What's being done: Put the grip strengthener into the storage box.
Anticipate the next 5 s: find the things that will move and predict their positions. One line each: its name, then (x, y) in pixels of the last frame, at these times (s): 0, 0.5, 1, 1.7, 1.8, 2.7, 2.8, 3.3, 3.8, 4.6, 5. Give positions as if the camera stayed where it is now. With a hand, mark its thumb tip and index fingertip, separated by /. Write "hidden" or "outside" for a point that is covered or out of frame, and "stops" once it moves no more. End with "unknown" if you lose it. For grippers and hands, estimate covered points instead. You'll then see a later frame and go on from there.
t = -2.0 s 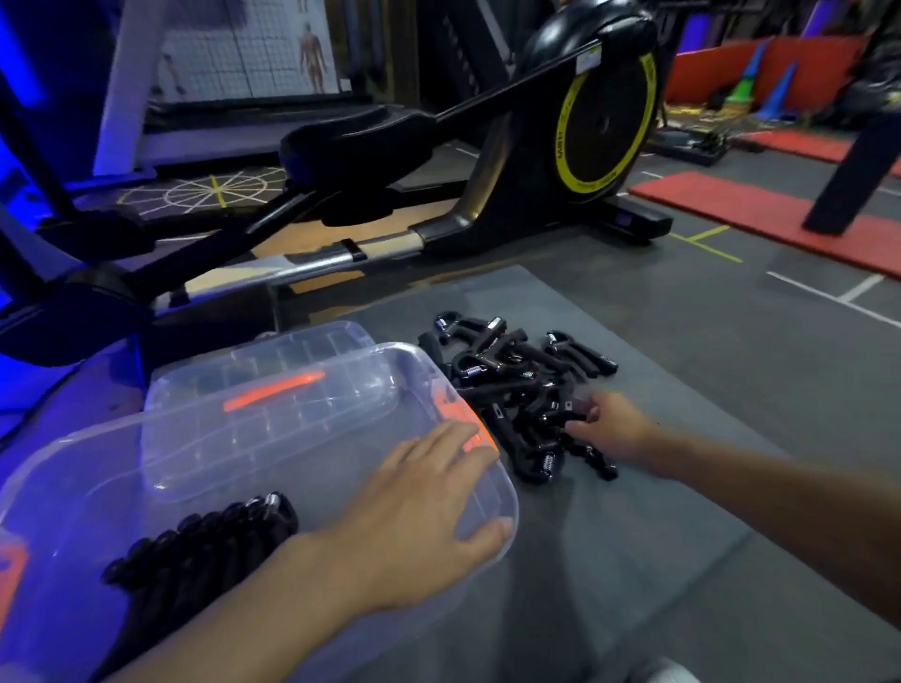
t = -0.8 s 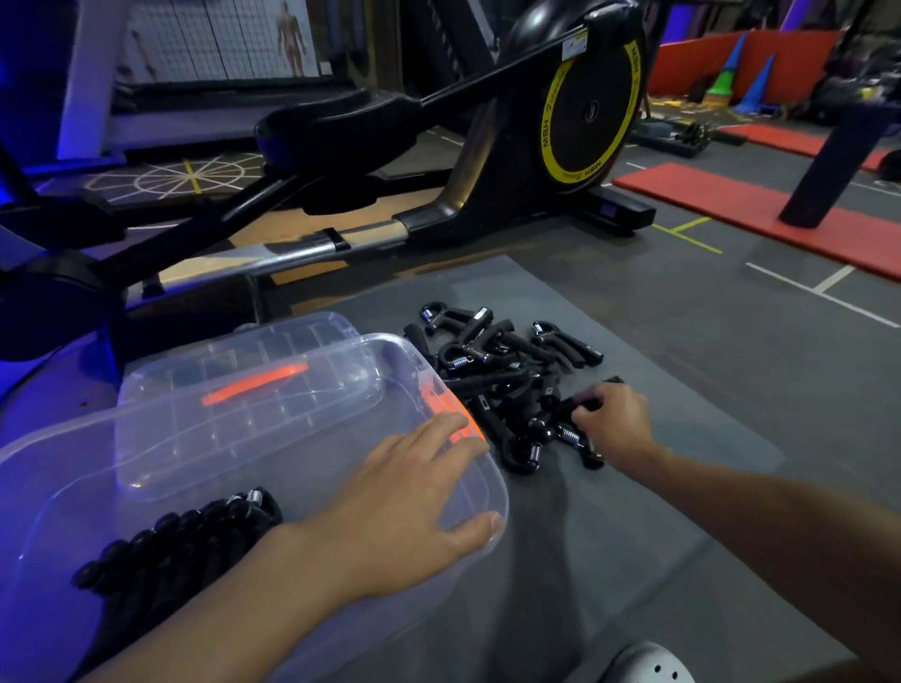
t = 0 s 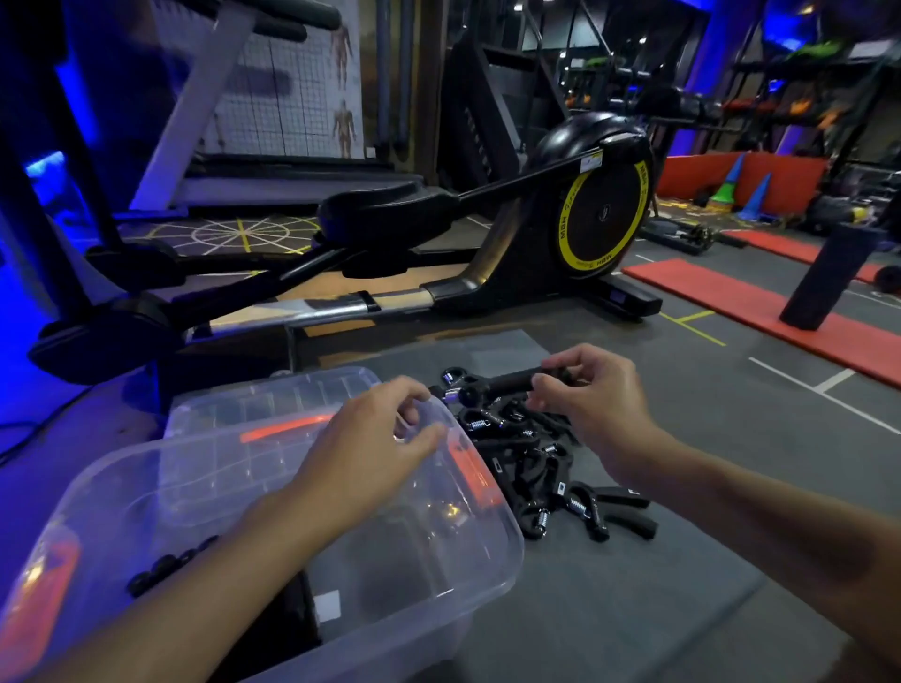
black grip strengthener: (507, 387) (358, 396) (288, 467) (288, 492) (285, 496) (323, 562) (322, 572) (313, 583) (313, 583) (316, 574) (316, 574)
left hand: (445, 426)/(439, 399) (337, 396)/(324, 386) (265, 412)/(270, 407) (277, 430)/(289, 413) (275, 431)/(288, 415) (265, 470)/(278, 422) (263, 473)/(276, 425) (246, 491)/(267, 436) (247, 493)/(267, 440) (241, 483)/(262, 434) (306, 460)/(322, 418)
right hand: (532, 383)/(541, 373) (394, 387)/(404, 382) (304, 457)/(320, 469) (264, 472)/(265, 448) (263, 473)/(265, 455) (294, 547)/(297, 529) (294, 556)/(294, 541) (279, 574)/(285, 527) (281, 605)/(291, 523) (289, 597)/(303, 510) (384, 485)/(389, 453)

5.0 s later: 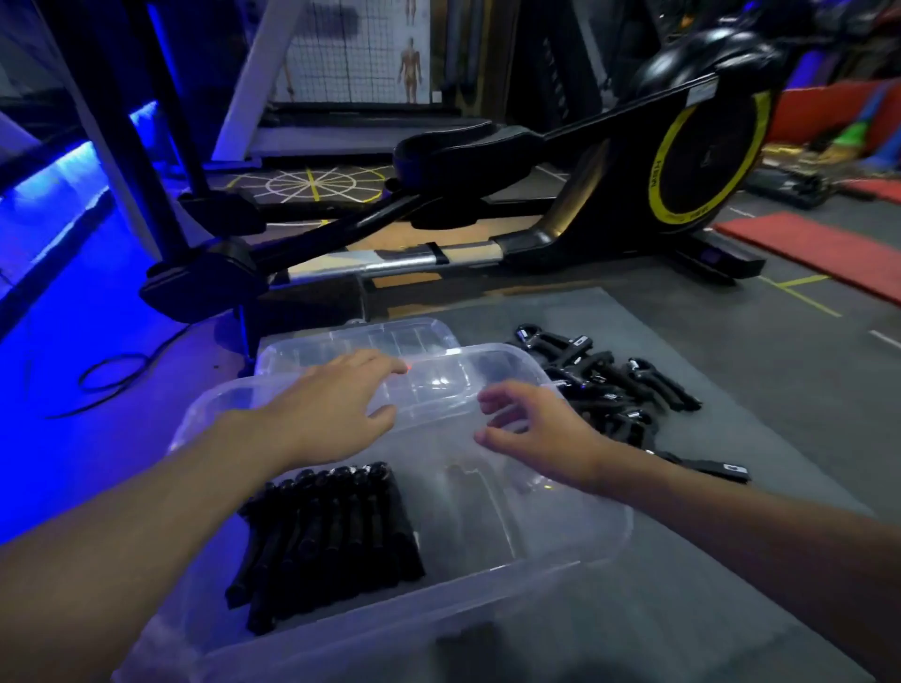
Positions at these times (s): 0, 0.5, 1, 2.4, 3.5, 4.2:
black grip strengthener: hidden (638, 441) (643, 446) (640, 420) (444, 357) (392, 357)
left hand: (396, 405)/(409, 365) (632, 453)/(605, 409) (643, 478)/(597, 398) (644, 464)/(610, 426) (431, 345)/(443, 323) (388, 369)/(407, 343)
right hand: (472, 436)/(475, 404) (639, 423)/(634, 413) (619, 461)/(646, 449) (664, 432)/(673, 454) (467, 357)/(485, 388) (375, 311)/(374, 307)

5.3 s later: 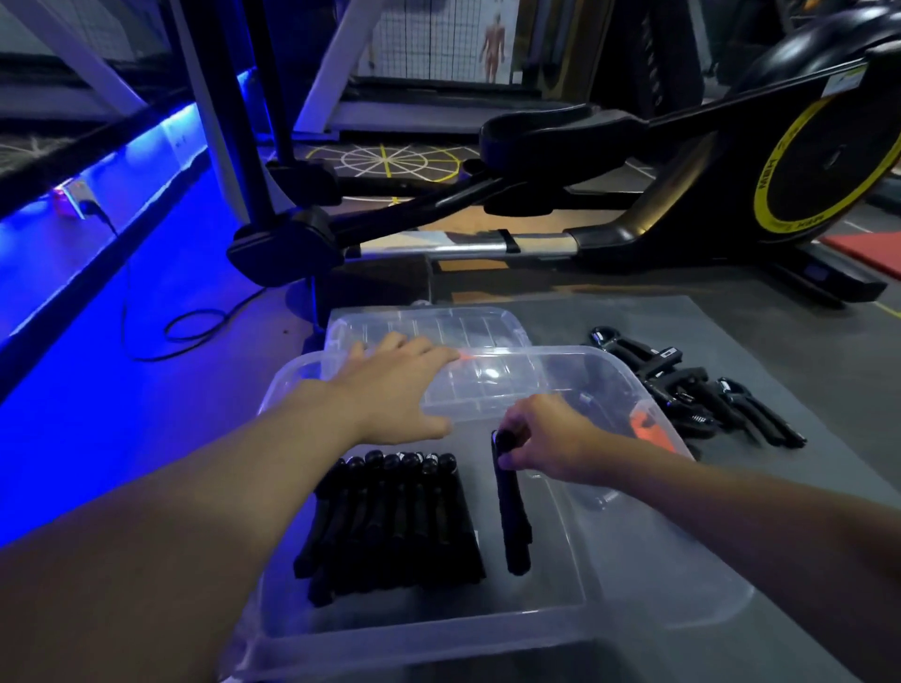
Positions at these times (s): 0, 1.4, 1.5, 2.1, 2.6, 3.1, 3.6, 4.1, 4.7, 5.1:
black grip strengthener: (511, 500) (481, 516) (482, 517) (482, 517) (483, 516) (487, 510) stops
left hand: (452, 422)/(465, 347) (430, 421)/(450, 354) (431, 422)/(451, 355) (430, 423)/(450, 356) (430, 421)/(452, 356) (500, 384)/(505, 341) (770, 536)/(727, 459) (766, 538)/(716, 464) (773, 537)/(722, 472) (768, 536)/(722, 477)
right hand: (500, 460)/(499, 446) (454, 471)/(466, 475) (454, 472)/(465, 472) (452, 464)/(462, 474) (446, 469)/(461, 476) (537, 413)/(534, 400) (728, 462)/(718, 460) (676, 530)/(709, 488) (668, 542)/(696, 494) (675, 550)/(692, 503)

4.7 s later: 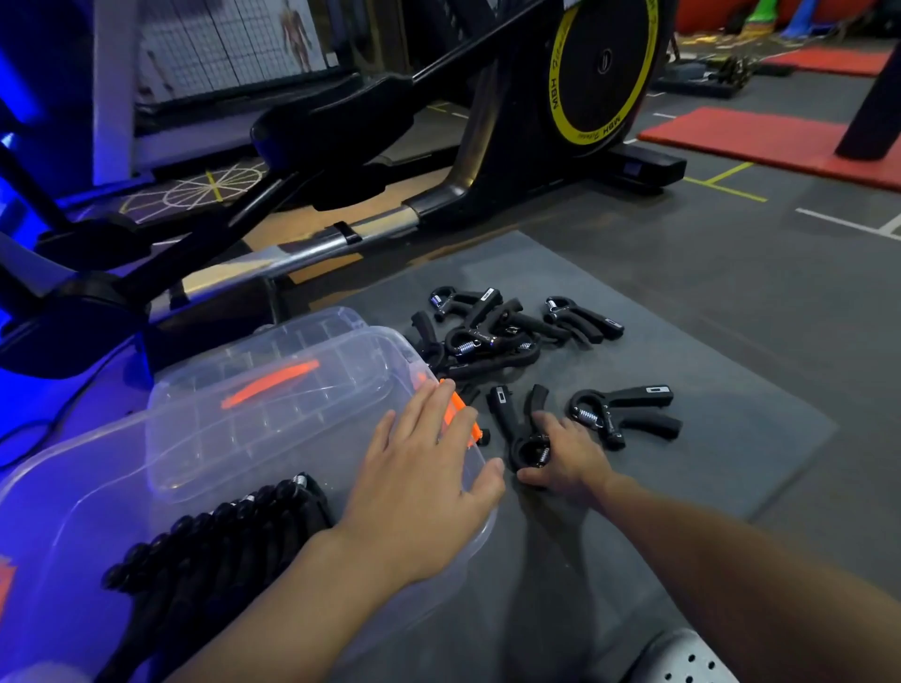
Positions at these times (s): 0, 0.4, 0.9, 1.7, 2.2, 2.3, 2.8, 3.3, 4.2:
black grip strengthener: (522, 428) (527, 429) (500, 343) (154, 395) (48, 440) (18, 431) outside (51, 458) (232, 495)
left hand: (495, 458)/(479, 407) (493, 458)/(480, 411) (446, 418)/(444, 382) (136, 354)/(125, 312) (97, 383)/(108, 369) (90, 377)/(94, 356) (111, 387)/(68, 369) (188, 452)/(162, 425) (221, 468)/(226, 389)
right hand: (515, 473)/(535, 417) (519, 479)/(531, 427) (501, 410)/(512, 348) (340, 442)/(275, 394) (303, 440)/(212, 414) (282, 428)/(204, 395) (195, 342)/(225, 350) (231, 350)/(238, 341) (291, 446)/(272, 432)

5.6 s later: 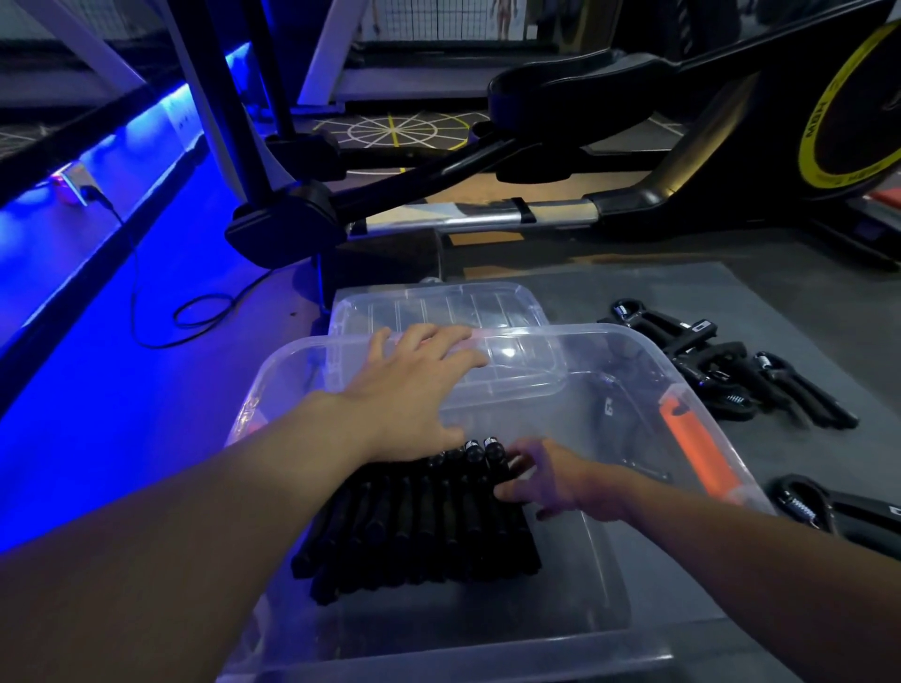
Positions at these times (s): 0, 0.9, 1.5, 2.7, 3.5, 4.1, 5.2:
black grip strengthener: hidden hidden hidden (653, 453) (692, 478) (810, 388) (539, 334)
left hand: (470, 427)/(492, 354) (468, 427)/(494, 355) (524, 370)/(534, 303) (780, 473)/(713, 369) (767, 463)/(706, 373) (770, 397)/(786, 363) (502, 303)/(513, 286)
right hand: (492, 492)/(493, 467) (493, 488)/(486, 440) (585, 362)/(578, 354) (660, 485)/(653, 462) (724, 503)/(716, 500) (845, 404)/(841, 390) (562, 295)/(570, 323)

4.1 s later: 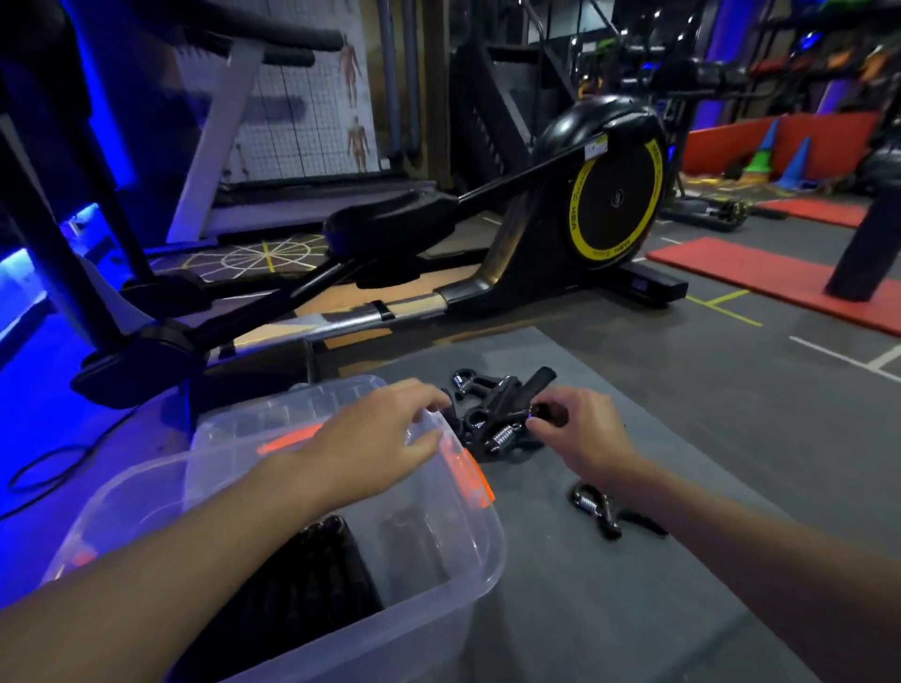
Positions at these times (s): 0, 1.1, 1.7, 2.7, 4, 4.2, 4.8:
black grip strengthener: (512, 415) (307, 421) (314, 434) (288, 466) (352, 511) (357, 528) (362, 552)
left hand: (442, 428)/(454, 405) (277, 404)/(285, 391) (258, 400)/(275, 385) (283, 413)/(284, 395) (266, 467)/(287, 436) (276, 476)/(304, 425) (282, 477)/(306, 426)
right hand: (530, 421)/(529, 412) (319, 390)/(328, 408) (332, 439)/(327, 430) (265, 479)/(281, 426) (341, 545)/(322, 465) (350, 562)/(328, 492) (355, 575)/(332, 522)

